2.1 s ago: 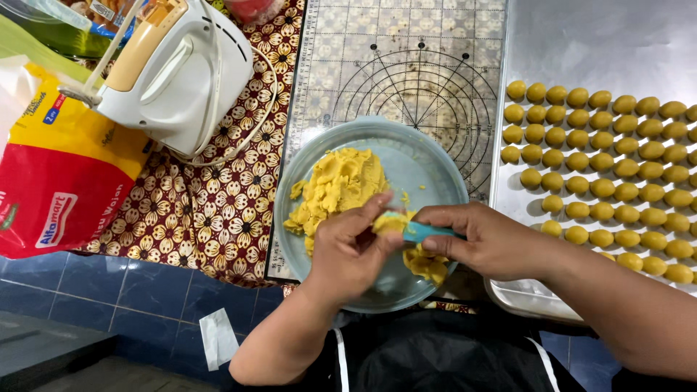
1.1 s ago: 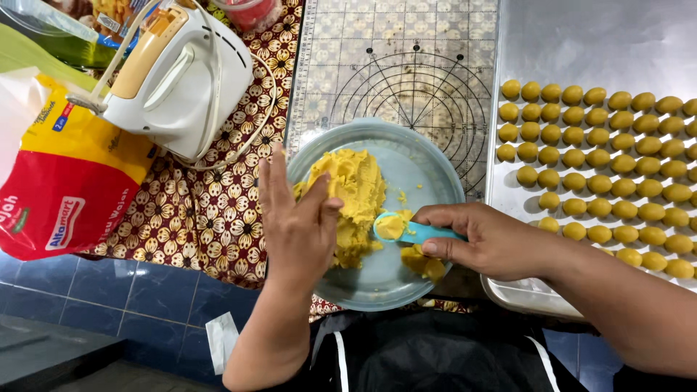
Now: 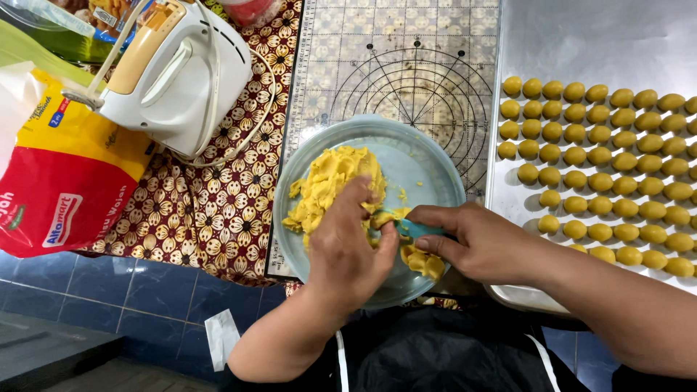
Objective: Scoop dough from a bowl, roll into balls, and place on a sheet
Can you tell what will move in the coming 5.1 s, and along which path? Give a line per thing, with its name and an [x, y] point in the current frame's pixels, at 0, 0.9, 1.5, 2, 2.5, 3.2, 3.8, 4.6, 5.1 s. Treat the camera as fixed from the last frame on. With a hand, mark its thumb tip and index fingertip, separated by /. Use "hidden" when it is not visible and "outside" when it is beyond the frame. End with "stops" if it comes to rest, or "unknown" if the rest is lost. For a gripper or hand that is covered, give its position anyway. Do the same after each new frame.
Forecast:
teal measuring spoon: [414, 229] [388, 159] [403, 169] stops
small yellow dough ball: [383, 219] [357, 244] [376, 242] [423, 237] [403, 237] [421, 229] hidden hidden hidden
left hand: [386, 220]/[367, 180] [363, 255]/[364, 210] [365, 225]/[382, 230] [433, 249]/[432, 217] [422, 237]/[404, 206] [423, 228]/[422, 212] [515, 181]/[525, 222] [621, 303]/[625, 177] [601, 250]/[695, 230]
right hand: [425, 239]/[402, 223] [392, 170]/[394, 155] [469, 249]/[464, 220] [604, 315]/[589, 263] [652, 318]/[637, 265] [652, 303]/[637, 253] outside [610, 376]/[592, 219] [595, 381]/[585, 291]

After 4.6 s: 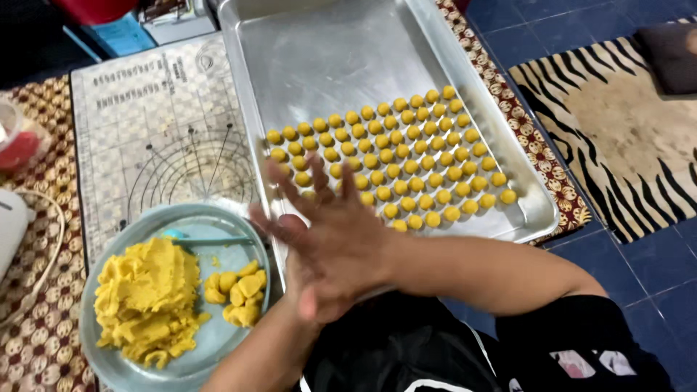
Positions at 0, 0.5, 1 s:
left hand: [293, 295]/[264, 207] [281, 260]/[321, 221] [374, 193]/[453, 184]
right hand: [303, 355]/[240, 248] [321, 360]/[274, 298] [436, 293]/[434, 189]

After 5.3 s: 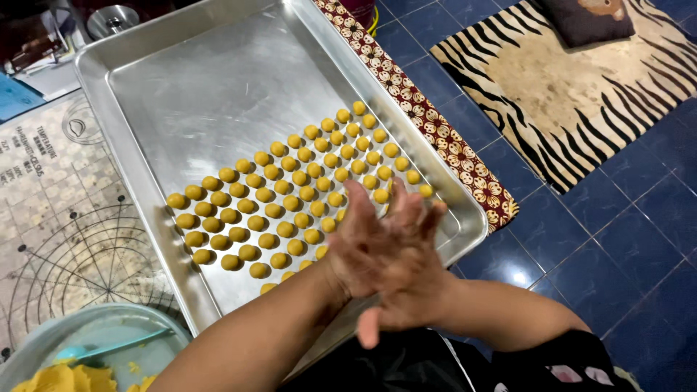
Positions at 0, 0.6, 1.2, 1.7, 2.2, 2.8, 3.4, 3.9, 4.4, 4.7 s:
small yellow dough ball: hidden [384, 251] [388, 260] [392, 253] [409, 253] [460, 221] [456, 223] stops
left hand: [353, 184]/[440, 187] [333, 181]/[415, 177] [341, 180]/[412, 180] [341, 182]/[400, 184] [360, 193]/[404, 185] [428, 220]/[430, 221] [430, 220]/[433, 215] [429, 218]/[431, 212] [428, 220]/[427, 213] [434, 216]/[432, 204]
right hand: [372, 339]/[340, 225] [387, 283]/[361, 176] [383, 311]/[359, 207] [419, 242]/[409, 177] [403, 265]/[402, 234] [454, 226]/[462, 217] [451, 224]/[452, 220] [462, 226]/[458, 220] [462, 232]/[463, 225] [459, 235]/[461, 219]

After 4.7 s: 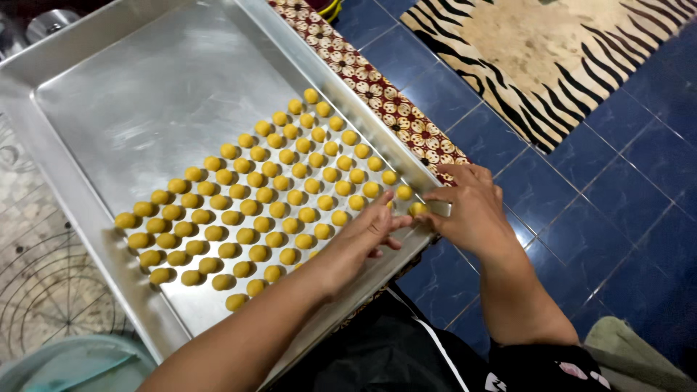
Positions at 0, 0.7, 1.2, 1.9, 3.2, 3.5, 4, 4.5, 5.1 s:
left hand: [383, 209]/[389, 193] outside/[130, 378] outside outside outside outside outside outside outside/[113, 382]
right hand: [425, 220]/[425, 202] [318, 267]/[318, 245] outside outside outside outside outside outside outside

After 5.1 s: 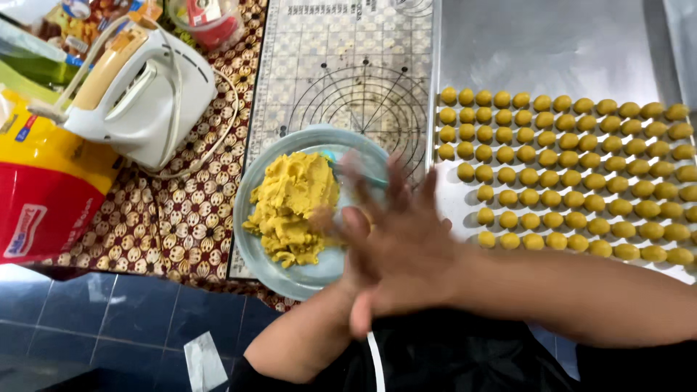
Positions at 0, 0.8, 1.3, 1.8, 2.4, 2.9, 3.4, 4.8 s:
small yellow dough ball: hidden [381, 260] hidden hidden [436, 204] [453, 168] [442, 172] [443, 173]
left hand: [339, 229]/[398, 192] [334, 225]/[388, 187] [362, 269]/[366, 197] [338, 209]/[417, 186] [371, 148]/[420, 152] [442, 159]/[449, 153] [429, 180]/[440, 168] [432, 172]/[442, 126]
right hand: [360, 338]/[324, 226] [454, 249]/[414, 145] [383, 351]/[337, 245] [381, 374]/[322, 298] [439, 233]/[431, 191] [452, 175]/[456, 165] [443, 173]/[455, 173] [443, 174]/[445, 169]

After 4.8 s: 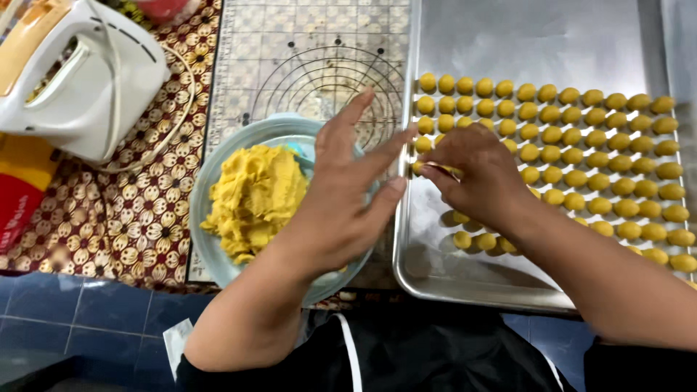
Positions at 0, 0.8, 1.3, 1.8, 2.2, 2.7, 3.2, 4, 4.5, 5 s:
small yellow dough ball: hidden [356, 242] [342, 247] [355, 256] [366, 263] [380, 272] hidden hidden [390, 264] hidden
left hand: [399, 176]/[411, 123] [259, 190]/[315, 164] [302, 187]/[368, 189] [305, 275]/[308, 202] [303, 211]/[398, 169] [318, 221]/[356, 194] [324, 203]/[392, 168] [304, 215]/[391, 178] [320, 211]/[403, 174] [310, 336]/[298, 222]
right hand: [417, 171]/[418, 165] [368, 243]/[360, 234] [350, 266]/[332, 219] [335, 361]/[291, 235] [311, 390]/[270, 306] [355, 357]/[319, 226] outside/[290, 305] outside/[306, 321] [362, 330]/[336, 198] [354, 322]/[330, 199]

